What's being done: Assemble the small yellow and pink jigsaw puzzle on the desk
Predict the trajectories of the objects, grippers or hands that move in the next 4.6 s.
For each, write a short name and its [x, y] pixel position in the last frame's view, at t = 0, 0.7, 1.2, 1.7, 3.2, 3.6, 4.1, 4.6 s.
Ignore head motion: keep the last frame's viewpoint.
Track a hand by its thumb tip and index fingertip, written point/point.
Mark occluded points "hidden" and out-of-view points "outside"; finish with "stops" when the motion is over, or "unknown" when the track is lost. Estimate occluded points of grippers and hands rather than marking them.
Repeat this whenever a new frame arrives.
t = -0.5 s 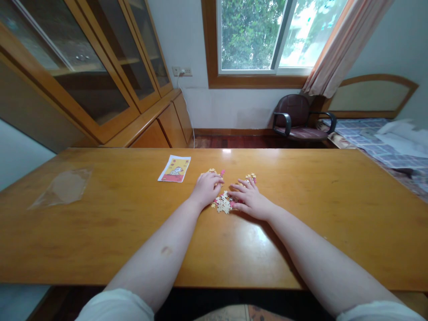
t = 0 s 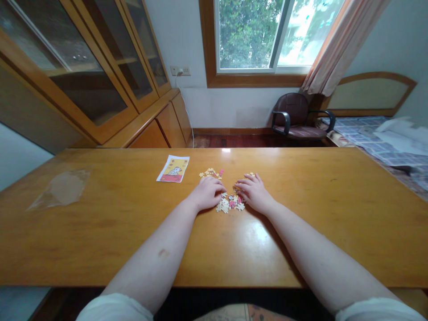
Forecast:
right hand: [238, 191]/[234, 188] [239, 191]/[237, 193] [235, 196]/[232, 188] [237, 193]/[234, 187] [235, 200]/[233, 195] [236, 193]/[236, 194] stops

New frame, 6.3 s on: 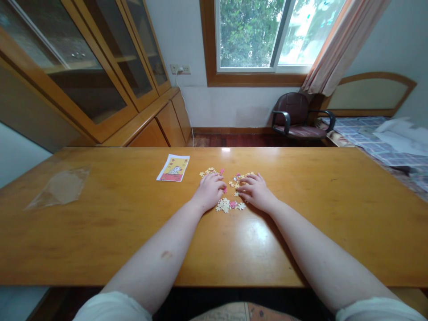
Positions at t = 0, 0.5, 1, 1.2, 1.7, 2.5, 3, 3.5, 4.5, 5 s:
left hand: [221, 189]/[226, 189] [222, 189]/[228, 189] [218, 187]/[226, 187] [220, 189]/[227, 189] [209, 184]/[210, 189] [221, 202]/[224, 201] [218, 189]/[220, 190] [220, 189]/[226, 188] [217, 185]/[222, 184] [218, 186]/[223, 184]
right hand: [240, 194]/[237, 191] [243, 187]/[245, 188] [250, 200]/[245, 202] [242, 196]/[241, 198] [240, 196]/[237, 199] [237, 196]/[236, 199] [232, 213]/[227, 207] [231, 207]/[227, 197] [241, 205]/[242, 205] [241, 202]/[238, 200]

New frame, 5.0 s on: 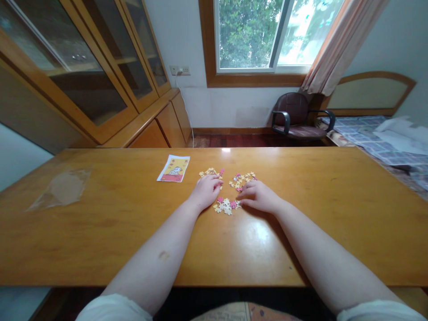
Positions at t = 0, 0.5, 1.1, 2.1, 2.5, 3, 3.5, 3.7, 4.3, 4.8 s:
left hand: [218, 186]/[223, 185] [219, 186]/[223, 184] [222, 188]/[228, 187] [231, 197]/[231, 198] [220, 184]/[222, 185] [219, 185]/[221, 183] [233, 202]/[233, 200] [233, 205]/[232, 203] [225, 189]/[228, 188] [225, 195]/[231, 196]
right hand: [241, 201]/[238, 200] [245, 189]/[246, 191] [237, 197]/[237, 197] [236, 203]/[237, 202] [235, 202]/[233, 201] [237, 194]/[237, 198] [239, 196]/[236, 197] [239, 196]/[236, 194] [240, 194]/[238, 193] [238, 198]/[234, 193]

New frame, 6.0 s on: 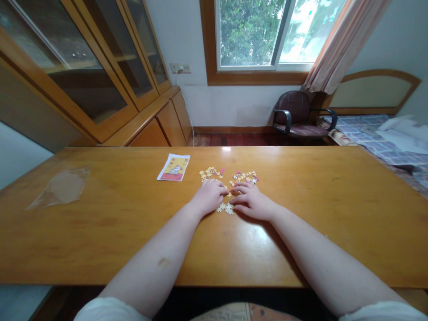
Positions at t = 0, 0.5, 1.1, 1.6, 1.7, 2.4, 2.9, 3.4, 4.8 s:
left hand: [222, 194]/[229, 196] [223, 193]/[229, 193] [223, 196]/[233, 198] [225, 197]/[235, 197] [221, 194]/[230, 192] [220, 198]/[226, 199] [221, 204]/[228, 204] [222, 193]/[225, 194] [225, 216]/[225, 206]
right hand: [235, 207]/[230, 205] [236, 206]/[230, 203] [237, 196]/[239, 195] [233, 208]/[231, 186] [233, 207]/[231, 186] [233, 213]/[229, 208] [239, 196]/[238, 199] [236, 201]/[234, 200] [232, 208]/[230, 206]

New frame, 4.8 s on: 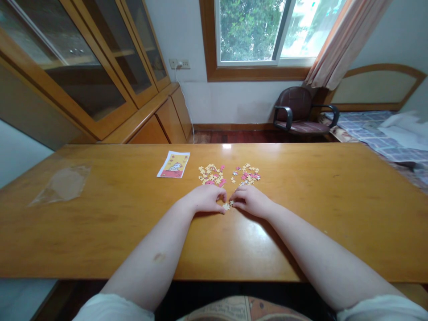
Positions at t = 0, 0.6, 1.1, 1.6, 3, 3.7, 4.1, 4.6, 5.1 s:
bunch of yellow and pink puzzle pieces: [212, 176] [212, 176] [212, 176] [212, 176] [212, 176] [209, 179] [211, 180] [213, 184] [233, 202]
bunch of yellow, white and pink puzzle pieces: [246, 175] [246, 175] [246, 175] [246, 175] [242, 167] [237, 158] stops
left hand: [225, 212]/[224, 203] [224, 197]/[224, 197] [224, 187]/[224, 188] [223, 193]/[220, 199] [210, 175]/[215, 175] [207, 172]/[200, 163] [210, 173]/[203, 163] [215, 178]/[214, 167] [233, 184]/[231, 175]
right hand: [232, 205]/[230, 203] [235, 197]/[234, 198] [229, 214]/[225, 209] [241, 188]/[242, 189] [232, 172]/[244, 158] [231, 158]/[231, 150] [230, 161]/[230, 152] [213, 179]/[213, 167] [240, 183]/[231, 176]

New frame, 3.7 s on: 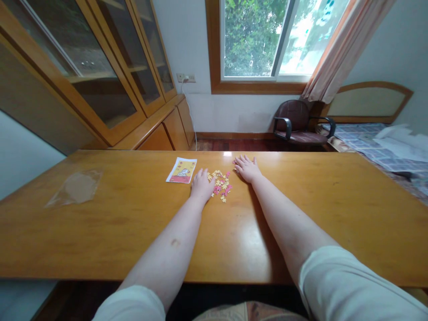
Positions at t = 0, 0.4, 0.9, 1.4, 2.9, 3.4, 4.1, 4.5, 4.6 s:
bunch of yellow and pink puzzle pieces: [218, 184] [219, 184] [221, 188] [240, 205] [238, 202] stops
single pink puzzle piece: hidden hidden hidden hidden [220, 199] [217, 194] [215, 191] stops
left hand: [213, 177]/[206, 169] [216, 179]/[209, 169] [220, 184]/[219, 173] [239, 189]/[236, 181] [216, 206]/[221, 202] [217, 198]/[217, 199] [211, 190]/[213, 192] [224, 206]/[227, 208] [223, 209]/[228, 211]
right hand: [236, 165]/[235, 157] [235, 168]/[235, 159] [219, 184]/[219, 173] [245, 188]/[237, 182] [251, 211]/[250, 209] [250, 209]/[249, 210] [250, 208]/[249, 209] [252, 208]/[248, 208] [253, 209]/[250, 210]

